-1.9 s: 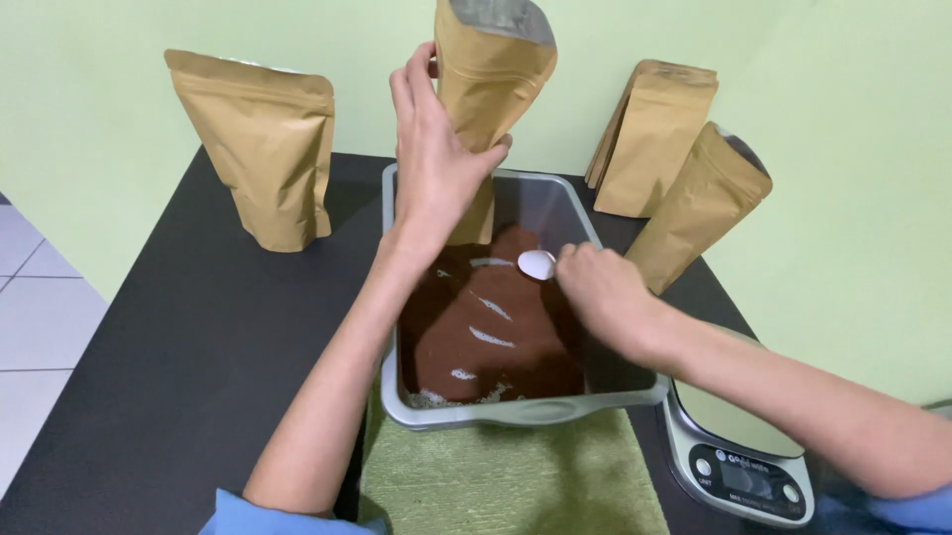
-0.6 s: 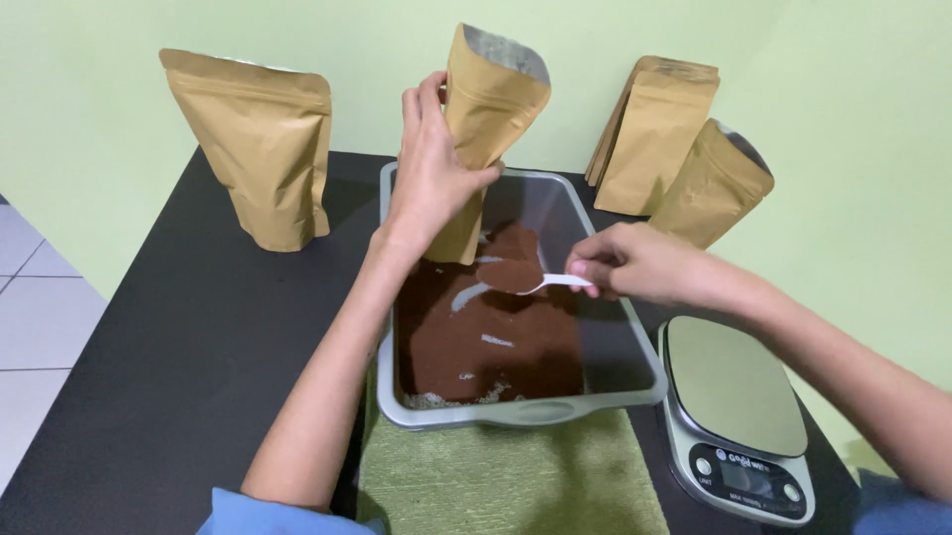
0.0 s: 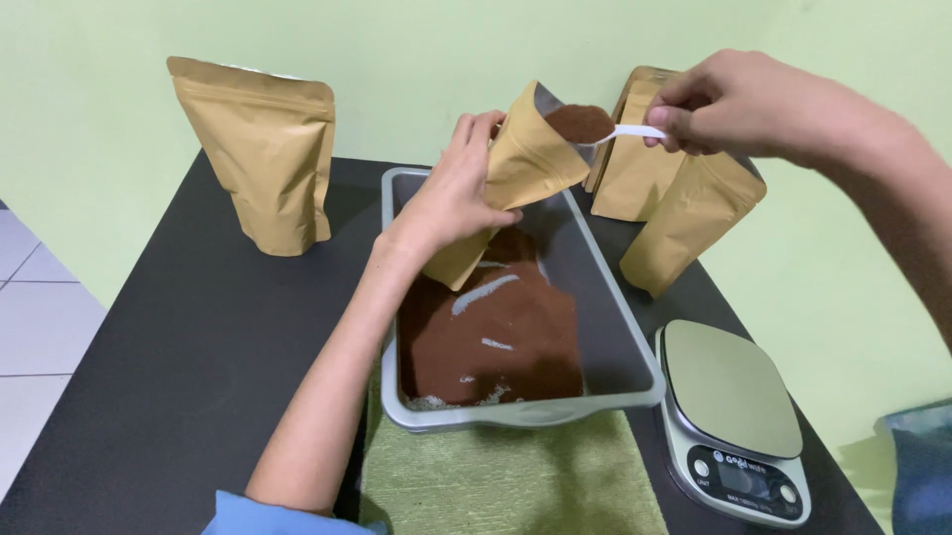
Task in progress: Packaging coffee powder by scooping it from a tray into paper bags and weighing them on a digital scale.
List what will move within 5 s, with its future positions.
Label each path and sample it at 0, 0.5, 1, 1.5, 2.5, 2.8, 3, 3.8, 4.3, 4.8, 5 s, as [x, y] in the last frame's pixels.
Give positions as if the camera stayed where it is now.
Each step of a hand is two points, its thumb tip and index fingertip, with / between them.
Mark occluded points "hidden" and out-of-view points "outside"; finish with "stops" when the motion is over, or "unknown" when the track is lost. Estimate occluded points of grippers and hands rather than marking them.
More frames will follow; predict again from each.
brown kraft paper pouch: [509, 178] [474, 135] [474, 105] [474, 113] [492, 189] [507, 187] [501, 179] [486, 142] [484, 144] [487, 161] [490, 173]
white plastic spoon: [617, 131] [640, 133] [473, 250] [461, 326] [641, 125] [579, 114] [629, 82] [506, 325] [466, 350] [529, 298] [582, 245]
left hand: [524, 220]/[506, 117] [501, 160]/[439, 70] [497, 132]/[419, 28] [498, 136]/[423, 38] [514, 220]/[490, 131] [534, 220]/[503, 126] [527, 207]/[487, 114] [512, 169]/[452, 81] [509, 172]/[454, 85] [510, 191]/[468, 100] [509, 204]/[477, 114]
right hand: [660, 120]/[670, 159] [690, 158]/[672, 165] [511, 256]/[498, 260] [481, 311]/[485, 326] [675, 122]/[675, 156] [646, 99]/[618, 109] [695, 100]/[680, 100] [549, 330]/[538, 334] [503, 337]/[497, 357] [562, 289]/[566, 314] [627, 242]/[630, 271]

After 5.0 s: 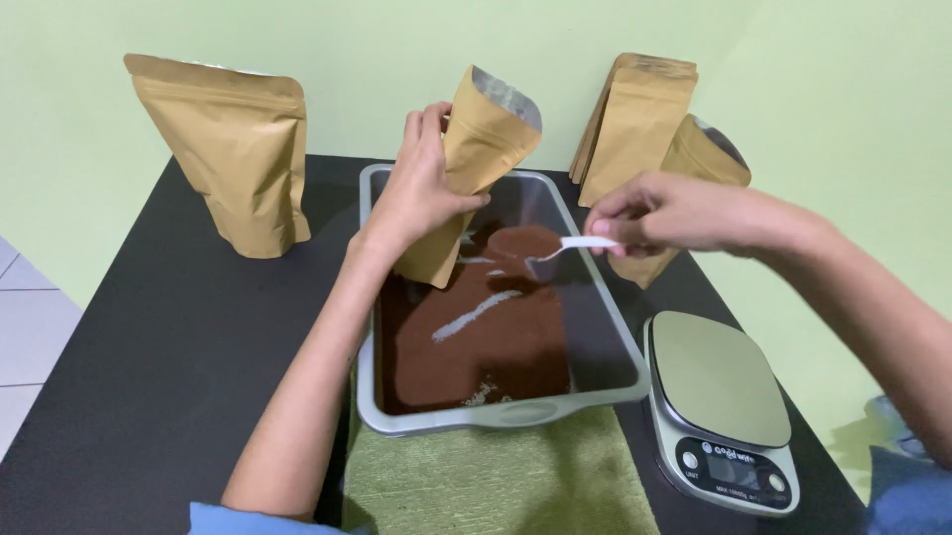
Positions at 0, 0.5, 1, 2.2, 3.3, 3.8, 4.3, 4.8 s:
brown kraft paper pouch: [470, 171] [486, 182] [455, 146] [450, 124] [486, 177] [448, 118] [439, 106] [441, 110]
white plastic spoon: [564, 242] [601, 116] [620, 105] [448, 324] [562, 94] [537, 224] [441, 290] [447, 330]
left hand: [490, 202]/[454, 110] [507, 218]/[482, 124] [487, 168]/[424, 87] [478, 145]/[405, 55] [514, 206]/[472, 113] [478, 144]/[403, 52] [469, 126]/[386, 33] [469, 133]/[392, 44]
right hand: [609, 238]/[613, 268] [639, 110]/[659, 147] [675, 136]/[658, 145] [473, 318]/[475, 340] [629, 84]/[604, 95] [578, 233]/[575, 240] [476, 279]/[480, 287] [472, 315]/[476, 331]

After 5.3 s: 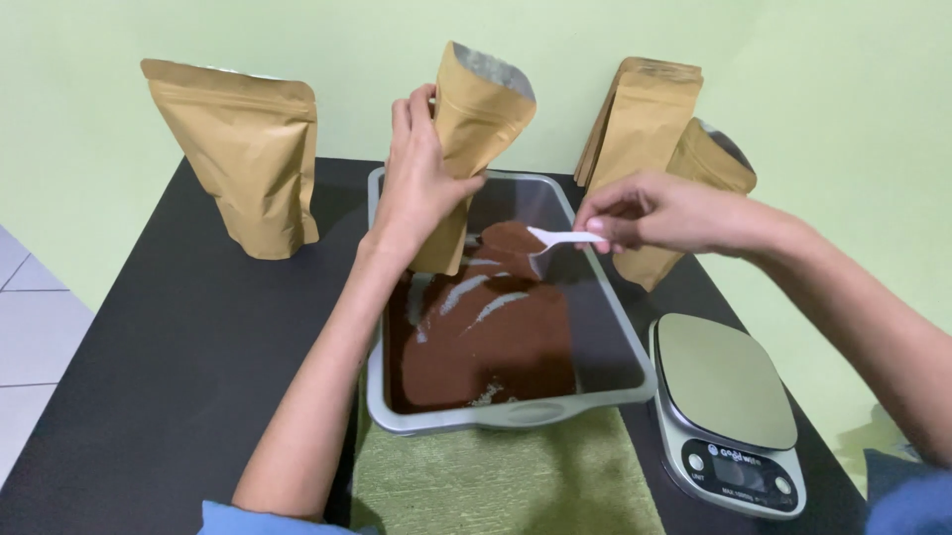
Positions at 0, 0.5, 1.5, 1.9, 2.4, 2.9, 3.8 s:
brown kraft paper pouch: [467, 152] [485, 174] [455, 143] [493, 158] [610, 287] [614, 500] [892, 418]
white plastic spoon: [550, 238] [593, 93] [594, 308] [644, 386] stops
left hand: [482, 181]/[438, 91] [506, 203]/[476, 110] [487, 165]/[426, 79] [525, 179]/[468, 83] [720, 371]/[581, 136] outside/[547, 431] [777, 420]/[773, 449]
right hand: [591, 235]/[591, 260] [641, 92]/[633, 122] [621, 293]/[625, 299] [658, 391]/[633, 336] [601, 438]/[664, 434] [651, 522]/[672, 528] [929, 473]/[912, 470]

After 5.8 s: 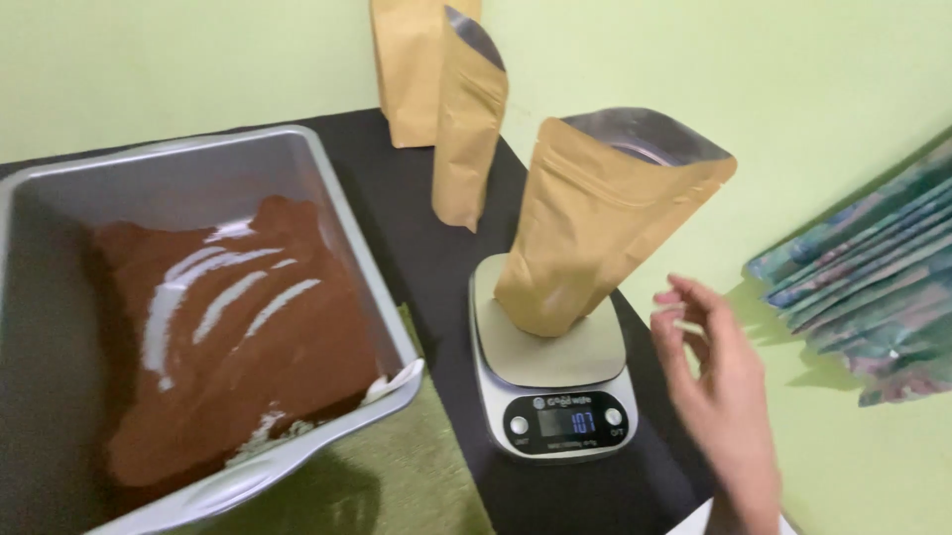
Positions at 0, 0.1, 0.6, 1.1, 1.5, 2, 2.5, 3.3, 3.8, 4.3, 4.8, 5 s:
brown kraft paper pouch: [598, 230] [598, 230] [585, 122] [57, 102] [1, 76] outside outside [3, 88] [4, 85] outside [22, 87] [36, 92]
white plastic spoon: [396, 380] [396, 380] [396, 380] [396, 380] [373, 412] [240, 236] [184, 290] [350, 323] [233, 315] [321, 222] [183, 355] [195, 397]
right hand: [659, 332]/[663, 294] [646, 293]/[655, 265] [600, 191]/[594, 176] [18, 212]/[67, 194] [395, 397]/[417, 390] [272, 256]/[298, 245] [266, 275]/[212, 277] [396, 278]/[363, 295] [306, 280]/[270, 280] [367, 238]/[346, 235] [243, 321]/[251, 335] [264, 352]/[246, 382]

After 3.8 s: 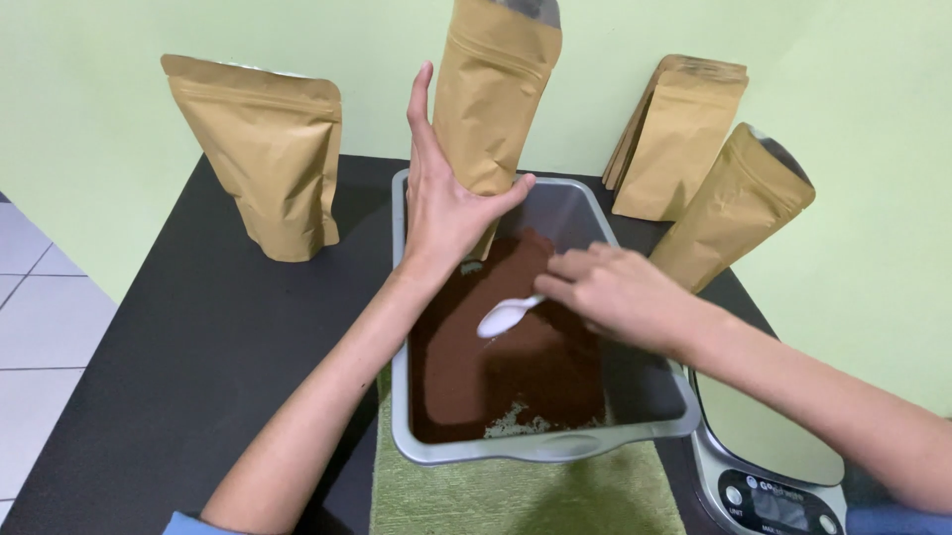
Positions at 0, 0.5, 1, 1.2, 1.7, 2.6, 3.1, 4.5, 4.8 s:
brown kraft paper pouch: [488, 119] [488, 115] [493, 121] [496, 125] [509, 156] [534, 182] [497, 142] [508, 151] [514, 164]
white plastic spoon: [525, 305] [554, 251] [476, 323] [480, 358] [537, 324] [652, 114] [631, 220] [505, 363] [582, 297]
left hand: [536, 177]/[424, 67] [533, 176]/[427, 64] [534, 178]/[438, 66] [537, 183]/[444, 70] [552, 223]/[477, 97] [543, 249]/[528, 137] [530, 198]/[464, 104] [530, 210]/[475, 108] [532, 225]/[489, 122]
right hand: [574, 295]/[549, 287] [581, 274]/[564, 267] [508, 312]/[515, 325] [522, 341]/[504, 360] [563, 315]/[563, 333] [697, 104]/[688, 124] [695, 242]/[668, 243] [529, 350]/[532, 369] [630, 293]/[617, 317]

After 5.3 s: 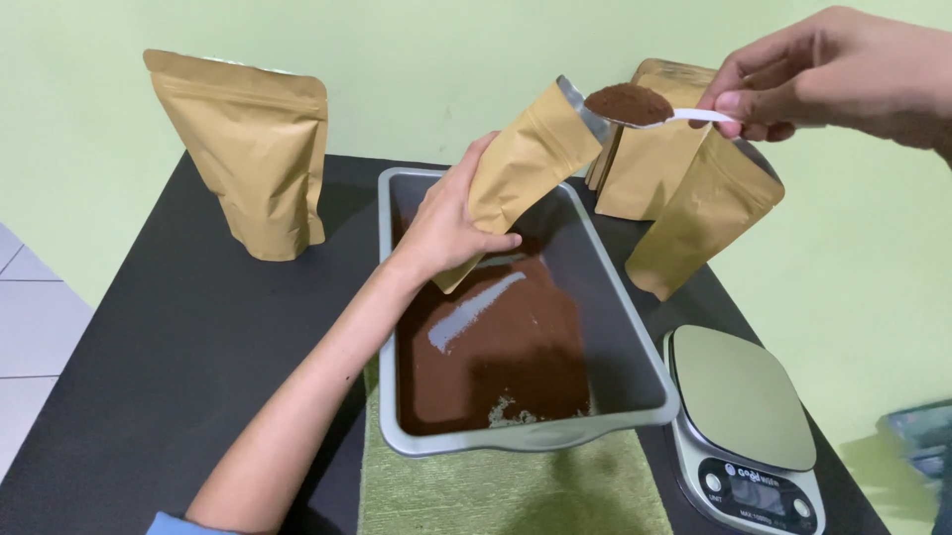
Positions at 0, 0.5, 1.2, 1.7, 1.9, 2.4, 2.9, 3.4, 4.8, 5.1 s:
brown kraft paper pouch: [518, 178] [486, 158] [439, 114] [448, 121] [456, 124] [499, 164] [510, 169] [500, 161] [500, 167] [518, 175]
white plastic spoon: [675, 113] [672, 100] [453, 271] [473, 380] [469, 393] [552, 295] [675, 90] [651, 41] [603, 221] [657, 103]
left hand: [522, 243]/[502, 137] [516, 213]/[460, 118] [484, 154]/[392, 72] [489, 160]/[406, 77] [495, 169]/[417, 80] [516, 220]/[472, 113] [516, 229]/[488, 125] [517, 221]/[471, 118] [514, 225]/[478, 126] [518, 237]/[500, 134]
right hand: [716, 115]/[713, 141] [734, 136]/[706, 125] [487, 264]/[487, 272] [488, 358]/[490, 371] [486, 371]/[488, 386] [575, 281]/[567, 298] [700, 90]/[697, 118] [721, 56]/[699, 58] [660, 232]/[643, 246] [700, 101]/[701, 133]

